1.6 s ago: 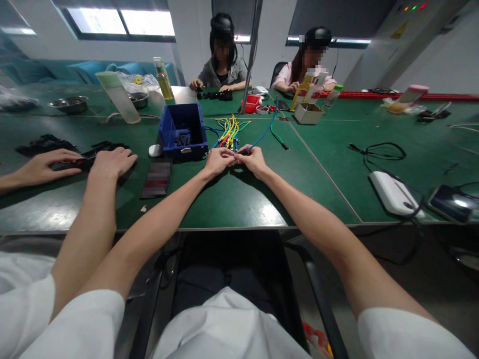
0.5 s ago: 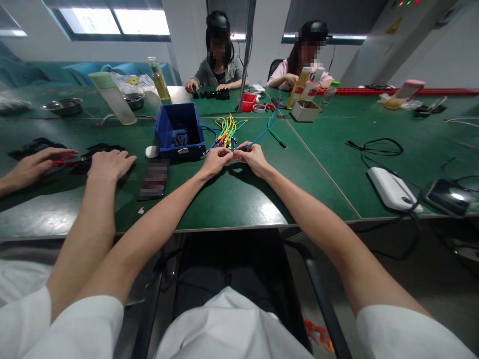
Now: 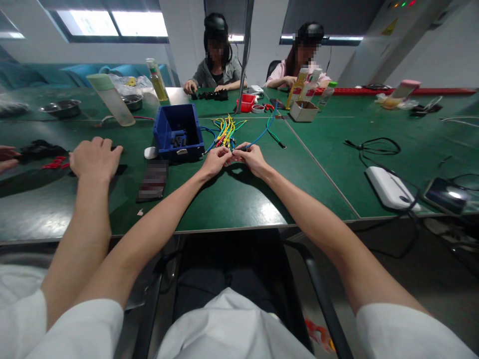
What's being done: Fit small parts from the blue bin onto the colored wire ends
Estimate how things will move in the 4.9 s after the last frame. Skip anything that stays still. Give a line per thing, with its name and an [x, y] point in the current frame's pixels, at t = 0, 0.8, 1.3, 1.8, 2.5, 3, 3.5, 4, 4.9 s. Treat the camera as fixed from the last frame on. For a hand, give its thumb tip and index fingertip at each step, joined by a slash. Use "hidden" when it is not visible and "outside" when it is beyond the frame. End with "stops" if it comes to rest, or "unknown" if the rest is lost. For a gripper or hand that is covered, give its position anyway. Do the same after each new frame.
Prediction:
blue wire: [264, 130] [263, 129] [262, 126] [262, 125] [256, 121] [258, 114] [266, 111] [267, 114] [283, 120]
small black sleeve: hidden hidden hidden [234, 154] [238, 148] [251, 142] [264, 137] [268, 136] [286, 136]
left hand: [235, 155]/[230, 158] [234, 156]/[232, 159] [235, 158]/[232, 161] [233, 155]/[230, 159] [234, 156]/[233, 160] [221, 143]/[222, 139] unknown
right hand: [233, 153]/[236, 150] [231, 154]/[237, 151] [230, 156]/[236, 152] [232, 151]/[235, 147] [234, 151]/[239, 137] [245, 146]/[252, 127] [261, 142]/[263, 126] [268, 142]/[268, 126] [287, 143]/[286, 136]

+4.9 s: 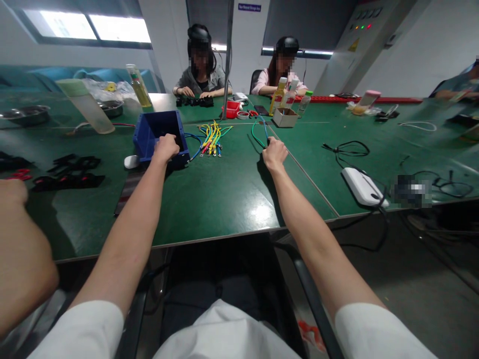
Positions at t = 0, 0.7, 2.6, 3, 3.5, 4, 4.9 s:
blue wire: [265, 127] [260, 135] [254, 135] stops

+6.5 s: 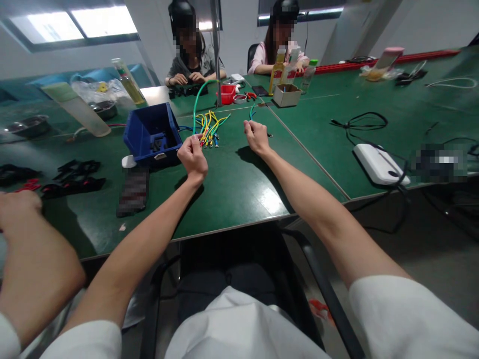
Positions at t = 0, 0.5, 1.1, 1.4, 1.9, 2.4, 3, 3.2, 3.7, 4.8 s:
yellow-green wire: [198, 98] [229, 116] [243, 118] [249, 114] [250, 116] [247, 117] stops
left hand: [195, 135]/[205, 139] [221, 148]/[221, 150] [213, 147]/[218, 143] [217, 151]/[220, 149] [221, 155]/[220, 150] [221, 153]/[219, 150] [220, 153]/[216, 151] [220, 152]/[214, 152] [220, 153]/[213, 154] [223, 151]/[209, 155]

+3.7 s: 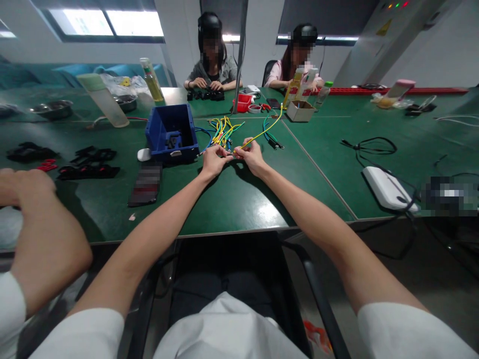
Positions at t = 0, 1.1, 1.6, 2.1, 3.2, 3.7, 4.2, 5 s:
yellow-green wire: [267, 129] [265, 128] [265, 129] [270, 132] [272, 130] [273, 135] [273, 135] [279, 133]
right hand: [234, 149]/[245, 144] [232, 151]/[242, 145] [232, 152]/[242, 147] stops

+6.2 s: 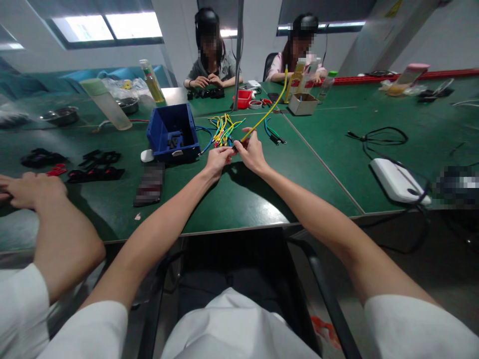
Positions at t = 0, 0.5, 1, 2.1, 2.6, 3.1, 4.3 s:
yellow-green wire: [268, 114] [254, 108] [261, 109] [270, 121] stops
small black sleeve: [235, 149] [246, 145] [257, 137] hidden hidden hidden hidden
left hand: [234, 151]/[234, 151] [241, 158]/[239, 153] [189, 131]/[188, 126] [187, 144]/[187, 137] [189, 139]/[189, 132] [186, 140]/[188, 131] [191, 141]/[190, 131]
right hand: [234, 143]/[241, 132] [233, 141]/[246, 121] [255, 135]/[262, 117] [274, 137]/[273, 137] [273, 140]/[277, 140] stops

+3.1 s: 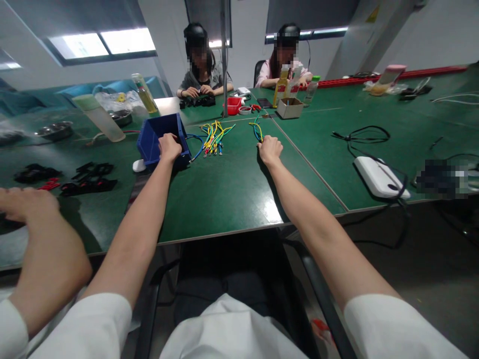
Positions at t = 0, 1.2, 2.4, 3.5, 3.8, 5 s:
yellow-green wire: [259, 128] [257, 128] [243, 131] [231, 127] [251, 126] [259, 132]
right hand: [260, 144]/[264, 143] [259, 143]/[263, 143] [261, 146]/[258, 142] [250, 130]/[249, 130] [264, 129]/[262, 131] [219, 137]/[224, 141]

